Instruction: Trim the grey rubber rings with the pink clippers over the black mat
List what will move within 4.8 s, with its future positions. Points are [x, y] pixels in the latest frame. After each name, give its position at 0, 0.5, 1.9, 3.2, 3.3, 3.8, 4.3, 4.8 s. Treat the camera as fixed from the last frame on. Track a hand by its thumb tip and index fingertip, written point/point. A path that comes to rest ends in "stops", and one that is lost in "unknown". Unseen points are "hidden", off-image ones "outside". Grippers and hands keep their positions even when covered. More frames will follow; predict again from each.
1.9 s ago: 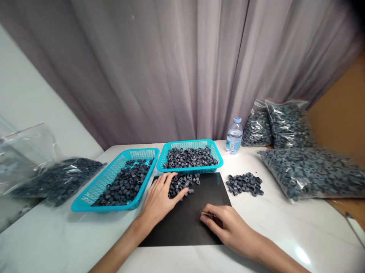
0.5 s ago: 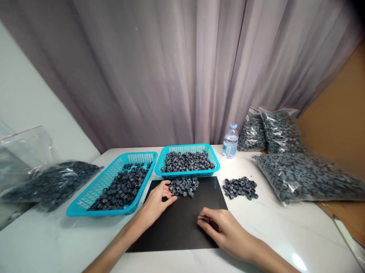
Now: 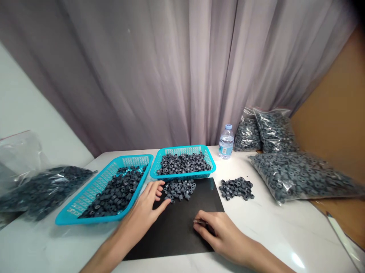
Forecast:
pink clippers: [201, 223] [200, 221] [201, 222] [202, 221] [208, 211] [216, 204] [208, 199] [207, 199]
pile of grey rubber rings: [179, 190] [179, 190] [179, 190] [191, 187] [190, 187] [183, 192] stops
handful of grey rubber rings: hidden [173, 166] [181, 174] hidden hidden hidden hidden hidden
left hand: [169, 194]/[167, 184] [178, 164]/[177, 159] [172, 178]/[185, 169] [194, 192]/[195, 175] [194, 193]/[194, 175] [181, 208]/[168, 185] [174, 203]/[168, 190] [179, 212]/[165, 198]
right hand: [197, 225]/[200, 232] [196, 225]/[197, 230] [198, 225]/[200, 231] [204, 221]/[202, 224] [210, 211]/[207, 210] [215, 203]/[213, 202] [209, 200]/[204, 196] [206, 199]/[202, 190]

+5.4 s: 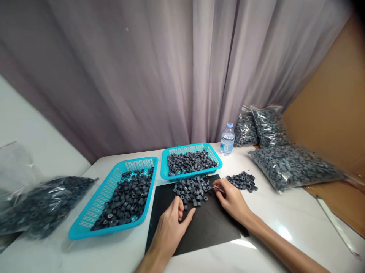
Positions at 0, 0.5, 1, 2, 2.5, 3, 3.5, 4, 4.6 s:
pink clippers: [218, 189] hidden hidden hidden [225, 191] [221, 196] [221, 197] [230, 215] [233, 227]
grey rubber ring: hidden hidden hidden hidden hidden hidden hidden [204, 207] [207, 217]
left hand: [192, 207]/[183, 213] [196, 201]/[196, 211] [199, 211]/[198, 224] [202, 219]/[204, 216] [202, 217]/[205, 222] [193, 215]/[188, 228] [186, 208]/[183, 227] [205, 219]/[202, 204] [210, 222]/[209, 217]
right hand: [218, 190]/[214, 188] [212, 185]/[205, 178] [215, 185]/[205, 176] [216, 176]/[206, 172] [217, 183]/[212, 181] [222, 191]/[210, 181] [222, 191]/[212, 184] [211, 213]/[209, 212] [212, 220]/[209, 216]

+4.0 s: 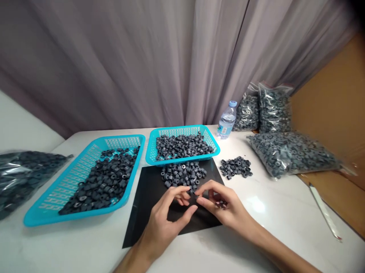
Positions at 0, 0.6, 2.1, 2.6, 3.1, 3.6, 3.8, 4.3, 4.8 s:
pink clippers: [220, 204] [223, 218] [202, 206] [201, 207] [201, 203] [216, 202] [215, 202] [225, 191] [206, 199]
grey rubber ring: [192, 194] [195, 206] hidden hidden hidden hidden hidden hidden hidden
grey rubber ring: hidden hidden hidden hidden hidden [195, 204] [195, 206] [196, 203] [187, 194]
left hand: [192, 206]/[190, 191] [197, 212]/[197, 206] [126, 170]/[119, 177] [145, 176]/[141, 182] [128, 172]/[121, 183] [200, 213]/[197, 202] [198, 212]/[200, 208] [198, 210]/[199, 204] [184, 190]/[193, 195]
right hand: [199, 201]/[197, 199] [200, 211]/[197, 205] [197, 195]/[193, 195] [201, 197]/[195, 201] [200, 195]/[198, 199] [199, 201]/[201, 205] [199, 206]/[201, 207] [207, 196]/[206, 196] [206, 195]/[194, 194]

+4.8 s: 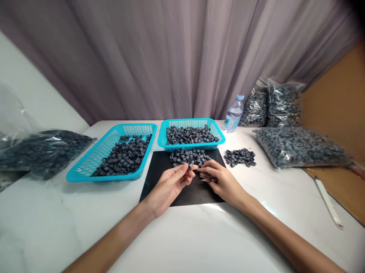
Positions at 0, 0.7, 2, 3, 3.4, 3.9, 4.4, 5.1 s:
pink clippers: [208, 179] [207, 181] [211, 175] [219, 175] [219, 175] [218, 176] [212, 176] [204, 184]
grey rubber ring: [190, 168] [191, 169] [195, 174] [197, 172] [197, 173] [197, 174] [191, 170] hidden
left hand: [188, 164]/[195, 170] [189, 166]/[194, 170] [196, 177]/[195, 173] [197, 172]/[200, 177] [197, 173]/[202, 174] [197, 174]/[197, 172] [190, 174]/[194, 168] [160, 156]/[161, 155]
right hand: [208, 176]/[197, 173] [206, 178]/[201, 178] [199, 176]/[197, 177] [201, 176]/[197, 171] [202, 174]/[200, 174] [200, 176]/[200, 177] [202, 174]/[199, 175] [201, 181]/[196, 179]

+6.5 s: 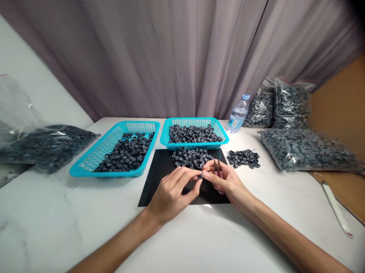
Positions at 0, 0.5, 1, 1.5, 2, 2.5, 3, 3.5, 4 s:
left hand: [198, 181]/[203, 177] [197, 181]/[200, 177] [196, 181]/[200, 176] [198, 180]/[203, 172] [199, 180]/[206, 172] [198, 177]/[204, 175] [198, 178]/[204, 175] [200, 178]/[202, 174] [197, 171]/[199, 170]
right hand: [204, 173]/[206, 171] [203, 175]/[203, 176] [203, 174]/[203, 180] [202, 178]/[205, 183] [205, 175]/[206, 180] [203, 177]/[204, 180] [202, 177]/[204, 180] [202, 175]/[203, 180] [204, 170]/[203, 178]

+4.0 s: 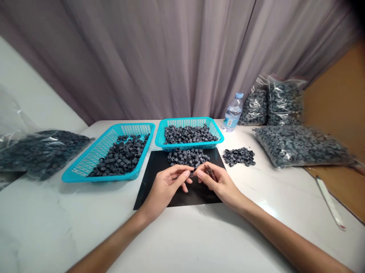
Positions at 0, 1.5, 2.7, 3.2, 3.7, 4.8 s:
pink clippers: [208, 173] [204, 181] [197, 185] [197, 185] [197, 185] [200, 182]
grey rubber ring: hidden [189, 180] [191, 178] [186, 172] stops
left hand: [191, 172]/[194, 171] [191, 183]/[194, 174] [192, 180]/[190, 178] [187, 170]/[182, 171] [187, 169]/[192, 165] [190, 175]/[195, 167]
right hand: [198, 171]/[199, 178] [197, 179]/[190, 181] [195, 185]/[196, 182] [195, 184]/[191, 180] [198, 185]/[191, 183] [201, 181]/[198, 179]

